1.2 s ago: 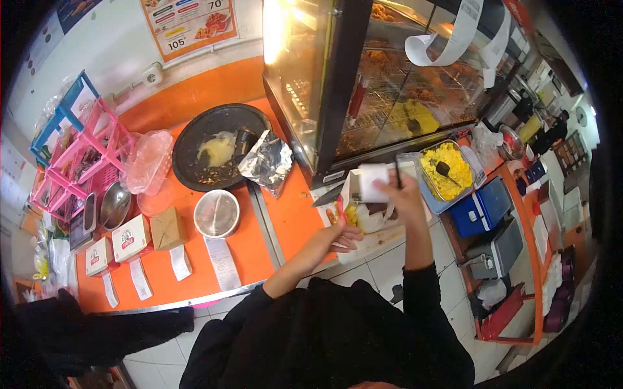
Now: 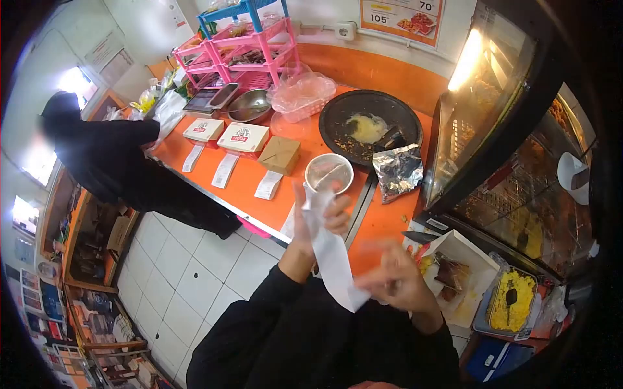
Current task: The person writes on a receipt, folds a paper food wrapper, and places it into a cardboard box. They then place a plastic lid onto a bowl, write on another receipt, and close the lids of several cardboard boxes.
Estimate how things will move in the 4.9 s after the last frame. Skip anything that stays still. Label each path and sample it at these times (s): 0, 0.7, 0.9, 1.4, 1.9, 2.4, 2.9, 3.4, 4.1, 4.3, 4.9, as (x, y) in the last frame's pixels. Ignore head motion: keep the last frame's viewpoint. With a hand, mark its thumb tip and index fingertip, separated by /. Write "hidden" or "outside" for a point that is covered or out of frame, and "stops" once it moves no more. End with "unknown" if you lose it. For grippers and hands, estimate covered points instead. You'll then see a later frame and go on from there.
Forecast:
long white paper receipt: (329, 251) (361, 229) (359, 222) (391, 229) (401, 258) (321, 221) (344, 235) (359, 244) (357, 242) (357, 239) (319, 183)
black pen: (393, 286) (401, 227) (390, 250) (473, 287) (455, 294) (399, 252) (386, 284) (381, 282) (384, 293) (389, 294) (432, 264)
white cardboard meal box with red logo: (454, 278) (454, 278) (454, 278) (454, 278) (444, 273) (368, 227) (373, 222) stops
left hand: (289, 182)/(337, 183) (370, 208)/(381, 203) (356, 189)/(371, 189) (401, 239)/(398, 232) (400, 266)/(396, 255) (326, 225)/(318, 222) (341, 195)/(365, 199) (365, 208)/(388, 217) (360, 204)/(379, 211) (359, 201)/(378, 208) (336, 189)/(332, 173)
right hand: (368, 291)/(359, 282) (370, 240)/(386, 215) (361, 263)/(366, 260) (467, 278)/(472, 280) (450, 292)/(455, 295) (397, 249)/(402, 245) (366, 263)/(355, 257) (363, 265)/(365, 255) (366, 274)/(369, 266) (366, 278)/(371, 268) (438, 250)/(442, 239)

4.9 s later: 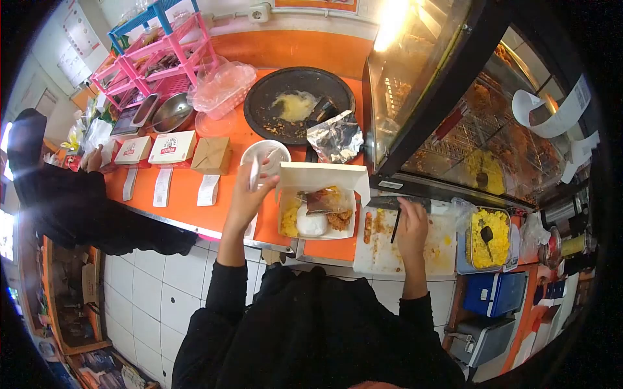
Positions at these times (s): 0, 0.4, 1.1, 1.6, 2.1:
long white paper receipt: (255, 175) (271, 218) (268, 228) (266, 235) (264, 236)
left hand: (274, 177)/(266, 161) (275, 223)/(278, 202) (290, 239)/(287, 210) (281, 232)/(282, 222) (260, 219)/(255, 212)
right hand: (399, 211)/(400, 198) (350, 231)/(351, 204) (350, 230)/(348, 212) (332, 249)/(339, 224) (327, 233)/(346, 221)

